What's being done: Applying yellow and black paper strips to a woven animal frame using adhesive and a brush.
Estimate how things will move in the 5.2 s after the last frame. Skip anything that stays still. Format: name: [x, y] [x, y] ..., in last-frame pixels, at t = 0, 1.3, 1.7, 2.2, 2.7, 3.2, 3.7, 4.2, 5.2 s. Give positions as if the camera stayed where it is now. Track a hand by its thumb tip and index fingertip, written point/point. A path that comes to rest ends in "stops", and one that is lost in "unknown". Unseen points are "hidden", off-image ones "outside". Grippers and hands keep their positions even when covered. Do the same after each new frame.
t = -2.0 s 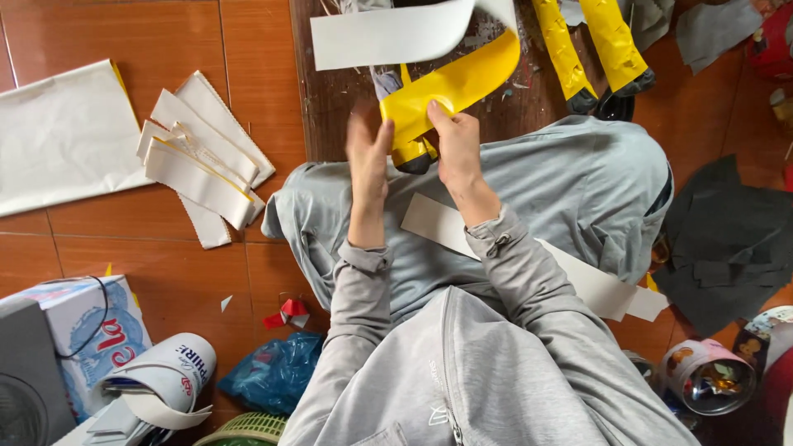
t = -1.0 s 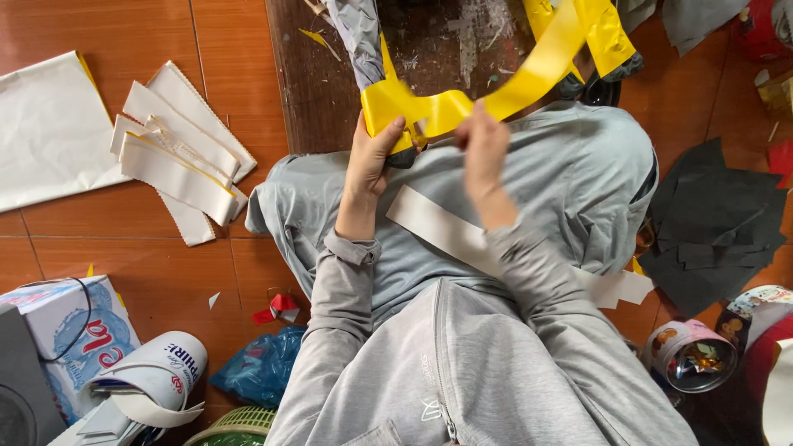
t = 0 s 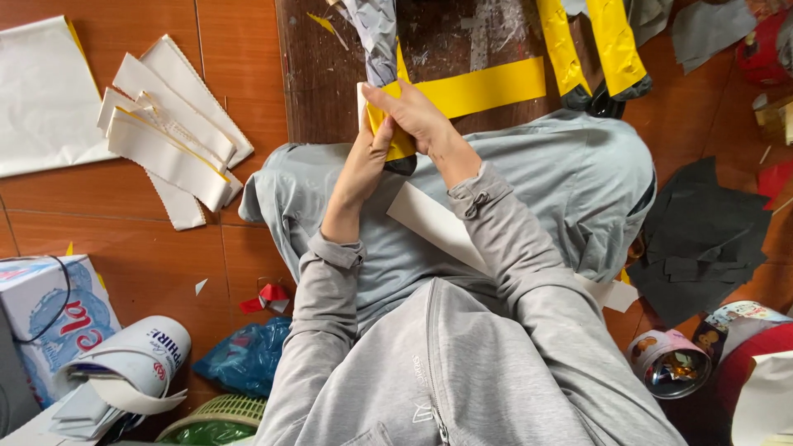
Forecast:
woven animal frame with paper-covered legs: [378, 43] [379, 41] [367, 24] [375, 17] [368, 14] outside outside outside outside
long yellow paper strip with white back: [465, 94] [230, 12] [490, 32] [406, 84] [353, 93] [343, 87] [290, 62] [373, 33] [361, 53]
left hand: [387, 118]/[383, 92] outside [465, 74]/outside [401, 106]/[377, 68] [396, 109]/[369, 71] [394, 114]/[346, 67] [244, 40]/[166, 36] [414, 18]/outside [376, 77]/[359, 35]
right hand: [368, 88]/[395, 83] [364, 113]/[395, 64] [398, 90]/[414, 65] [415, 90]/[406, 92] [360, 58]/[359, 81] [362, 46]/[350, 52] [358, 46]/[344, 47] [377, 56]/[378, 43] [353, 31]/[366, 42]

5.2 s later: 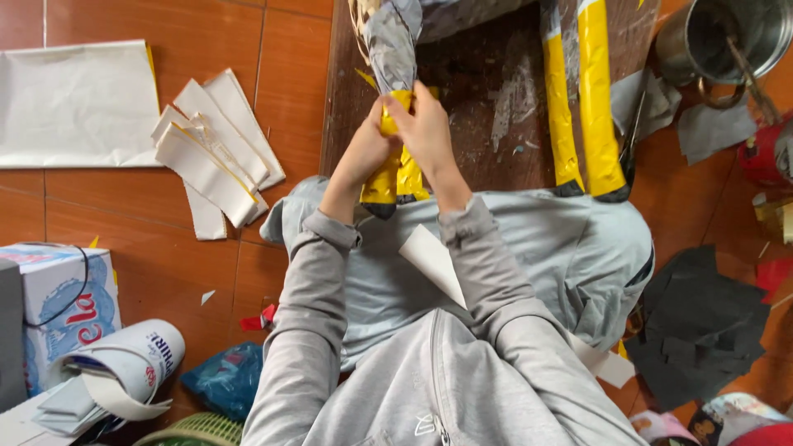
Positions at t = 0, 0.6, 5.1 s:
woven animal frame with paper-covered legs: [452, 19] outside outside
long yellow paper strip with white back: [396, 109] [362, 88] [345, 32]
left hand: [406, 130]/[395, 95] [410, 125]/[357, 69] [379, 39]/[376, 28]
right hand: [393, 91]/[402, 101] [386, 60]/[372, 58] unknown

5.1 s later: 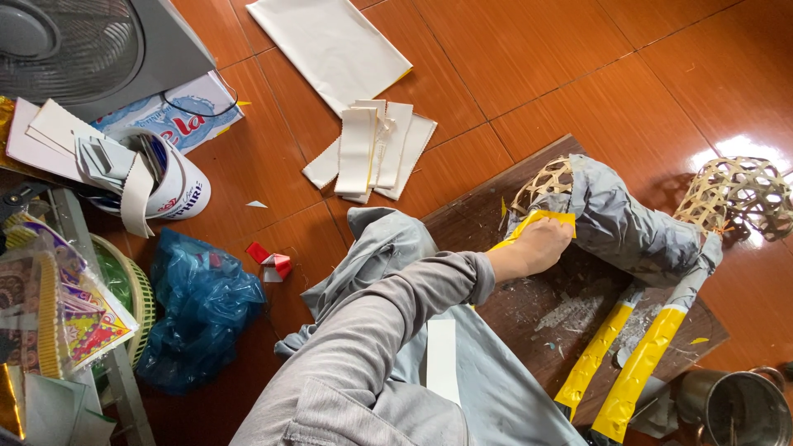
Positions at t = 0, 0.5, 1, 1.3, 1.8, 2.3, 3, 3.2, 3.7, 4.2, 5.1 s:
woven animal frame with paper-covered legs: [638, 233] [637, 231] [630, 229] [620, 228] [623, 259] [632, 256] [626, 252] [630, 257] [617, 249] [631, 255] [625, 252]
long yellow paper strip with white back: [545, 219] [544, 218] [541, 217] [545, 222] [559, 236] [558, 234] [558, 232] [563, 240] [550, 229] [529, 244] [515, 250]
thin glue brush: hidden hidden hidden [707, 439] outside outside outside [704, 438] [676, 422] [706, 394] [537, 261]
left hand: [557, 242]/[561, 236] [554, 241]/[559, 236] [553, 237]/[557, 233] [547, 242]/[551, 240] [552, 251]/[558, 240] [551, 250]/[558, 239] [550, 249]/[558, 237] [558, 249]/[564, 237] [550, 236]/[556, 231] [547, 216]/[561, 219] [522, 237]/[545, 219]

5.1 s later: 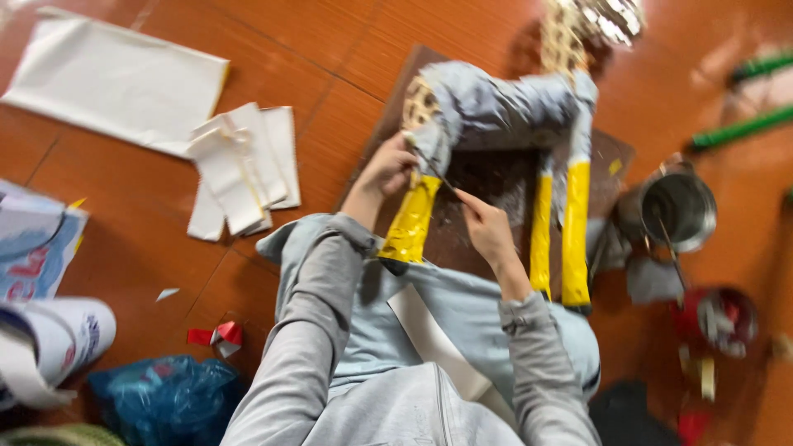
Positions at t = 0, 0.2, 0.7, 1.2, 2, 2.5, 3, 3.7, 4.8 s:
woven animal frame with paper-covered legs: [511, 109] [506, 111] [495, 112] [498, 114] [491, 114] [506, 115] [512, 112] stops
long yellow paper strip with white back: [421, 173] [423, 162] [418, 156] [420, 158] [428, 154] [437, 154] stops
thin glue brush: [440, 177] [443, 170] [437, 179] [429, 172] [571, 209] [671, 235] stops
left hand: [419, 158]/[428, 127] [420, 152]/[426, 127] [414, 157]/[425, 128] [415, 161]/[426, 124] [429, 139]/[440, 134] [414, 121]/[446, 140] [434, 132]/[451, 133] [454, 174]/[440, 152] [450, 171]/[446, 157]
right hand: [465, 205]/[459, 190] [471, 198]/[469, 182] [475, 212]/[471, 196] [462, 199]/[457, 185] [649, 208]/[658, 190] [437, 147]/[452, 155] [462, 149]/[458, 164] [469, 157]/[460, 167] [463, 147]/[462, 142]

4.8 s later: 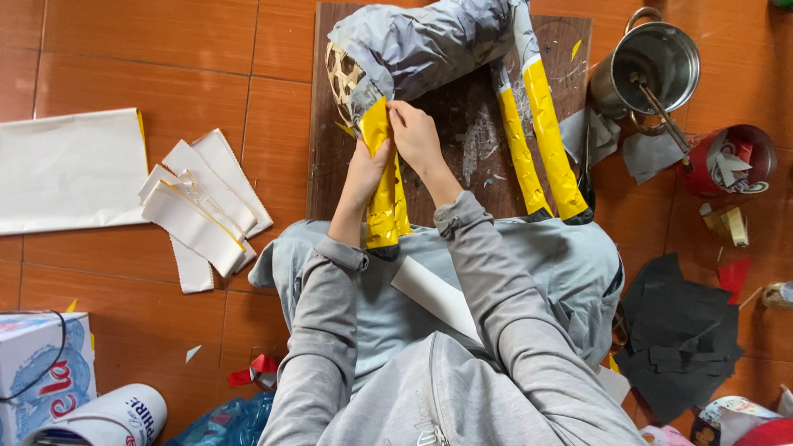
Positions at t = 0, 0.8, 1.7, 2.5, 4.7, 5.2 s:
woven animal frame with paper-covered legs: [434, 50] [432, 76] [382, 79] [364, 50] [255, 56] [253, 113]
long yellow paper strip with white back: [375, 128] [383, 137] [338, 98] [321, 87] [237, 124] [207, 126]
left hand: [388, 139]/[380, 124] [380, 171]/[375, 160] [348, 150]/[348, 128] [330, 140]/[329, 119] [209, 24]/[181, 23] [252, 221]/[232, 173]
right hand: [392, 108]/[389, 102] [369, 100]/[408, 67] [466, 141]/[419, 135] [416, 207]/[456, 140] [294, 90]/outside [329, 201]/[334, 108]

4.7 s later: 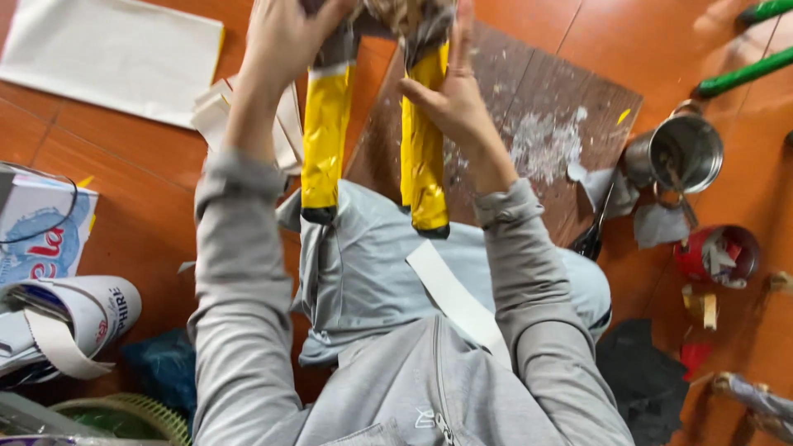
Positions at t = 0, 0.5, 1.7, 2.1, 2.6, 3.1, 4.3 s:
woven animal frame with paper-covered legs: [378, 50] [360, 102] [425, 171] stops
long yellow paper strip with white back: [327, 102] [311, 100] hidden hidden hidden hidden [335, 132]
white-backed paper strip: [461, 304] [461, 304] [525, 346] [547, 372] [545, 370] [558, 371] [527, 365]
second white-backed paper strip: hidden hidden [641, 438] [641, 438] [641, 438] [641, 438] [574, 407]
left hand: [346, 5]/outside [315, 199]/[304, 145] [456, 279]/[464, 270] [541, 367]/[556, 347] [525, 341]/[517, 329] [565, 375]/[588, 353] [554, 373]/[563, 364]
right hand: [399, 92]/[471, 8] [397, 205]/[434, 122] [535, 331]/[531, 328] [587, 366]/[587, 365] [555, 378]/[554, 375] [570, 379]/[569, 369] [565, 352]/[562, 368]

